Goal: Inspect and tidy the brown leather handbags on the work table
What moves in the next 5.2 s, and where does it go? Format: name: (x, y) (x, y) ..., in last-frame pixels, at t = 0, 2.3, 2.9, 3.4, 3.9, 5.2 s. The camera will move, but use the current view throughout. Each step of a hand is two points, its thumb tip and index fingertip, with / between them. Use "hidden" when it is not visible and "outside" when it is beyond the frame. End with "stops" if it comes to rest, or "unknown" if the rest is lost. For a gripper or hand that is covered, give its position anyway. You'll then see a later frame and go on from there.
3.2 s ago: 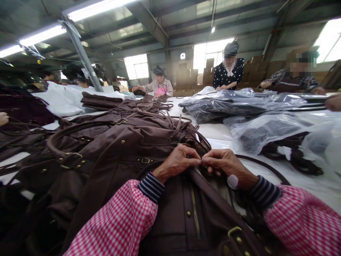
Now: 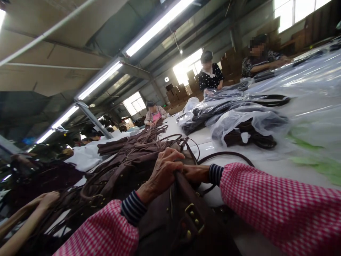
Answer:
brown leather handbag: (173, 217) (182, 186) (187, 190) (187, 198) (186, 202) (175, 202)
left hand: (181, 169)/(181, 175) (190, 138)/(189, 143) (189, 141)/(187, 144) (189, 141)/(187, 144) (188, 136)/(183, 132) (227, 243)/(233, 232)
right hand: (180, 186)/(178, 187) (193, 143)/(194, 148) (199, 149)/(199, 151) (217, 177)/(211, 180) (224, 179)/(220, 179) (219, 176)/(216, 180)

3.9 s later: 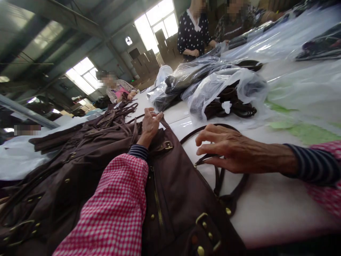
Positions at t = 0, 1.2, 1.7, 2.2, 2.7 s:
brown leather handbag: (163, 203) (148, 205) (150, 183) (141, 213) (117, 228)
left hand: (161, 114)/(154, 110) (214, 238)/(219, 221) unknown
right hand: (207, 162)/(202, 162) (199, 157)/(196, 162) (201, 173)/(201, 171) (207, 171)/(204, 172) (198, 168)/(204, 168)

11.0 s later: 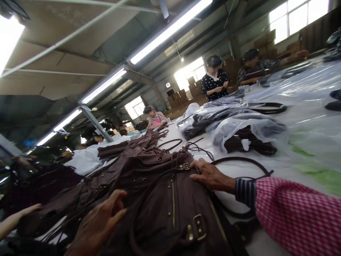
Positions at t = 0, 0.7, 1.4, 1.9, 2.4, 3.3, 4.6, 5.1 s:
brown leather handbag: (160, 210) (164, 197) (163, 198) (165, 201) (164, 201) (163, 225) (164, 234) (168, 231)
left hand: (125, 210)/(126, 199) (184, 141)/(184, 141) (180, 136)/(180, 143) (175, 138)/(176, 139) (175, 139)/(175, 140) (192, 185)/(194, 183) (169, 179)/(172, 180) (170, 187)/(172, 183)
right hand: (193, 177)/(191, 169) (194, 181)/(190, 177) (184, 141)/(182, 142) (190, 153)/(189, 156) (203, 190)/(212, 196) (197, 180)/(203, 184) (179, 173)/(178, 172) (182, 174)/(182, 174)

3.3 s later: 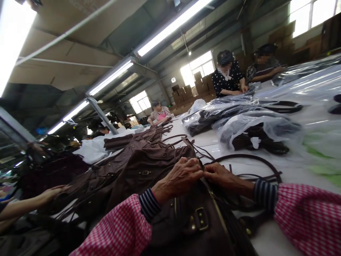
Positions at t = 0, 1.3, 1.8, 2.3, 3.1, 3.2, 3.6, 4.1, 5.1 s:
brown leather handbag: (168, 213) (168, 221) (172, 219) (171, 224) (167, 214) (166, 201) (164, 188) (168, 216) hidden
left hand: (197, 178)/(200, 177) (175, 171)/(177, 172) (175, 179)/(177, 175) (176, 180)/(179, 176) (183, 183)/(185, 180) (182, 180)/(184, 178) (180, 170)/(181, 171) (195, 183)/(197, 186) unknown
right hand: (202, 174)/(208, 179) (184, 166)/(183, 166) (187, 167)/(187, 168) (189, 168)/(187, 167) (188, 181)/(188, 183) (187, 180)/(187, 181) (178, 172)/(178, 168) (199, 173)/(196, 175) outside

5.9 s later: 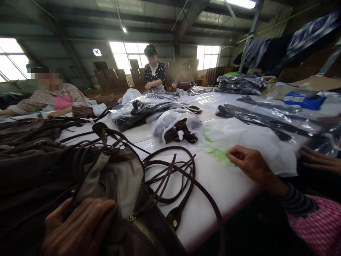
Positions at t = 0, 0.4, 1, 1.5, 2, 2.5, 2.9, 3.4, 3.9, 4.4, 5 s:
brown leather handbag: hidden outside outside outside outside (47, 237) outside outside (43, 247) (60, 216) (63, 214)
small green slip: (226, 159) (203, 166) (125, 188) (121, 178) hidden hidden hidden hidden hidden hidden hidden
bundled brown strap with white wrap: hidden hidden hidden hidden hidden hidden hidden hidden hidden (176, 135) (189, 137)
right hand: (227, 155)/(229, 158) (203, 165)/(205, 166) (127, 185)/(128, 178) (119, 192)/(112, 183) (108, 192)/(110, 187) (112, 205)/(117, 205) (118, 209)/(118, 206) (116, 217)/(133, 222) (114, 219)/(130, 217) (171, 148)/(174, 153) (197, 140)/(200, 144)

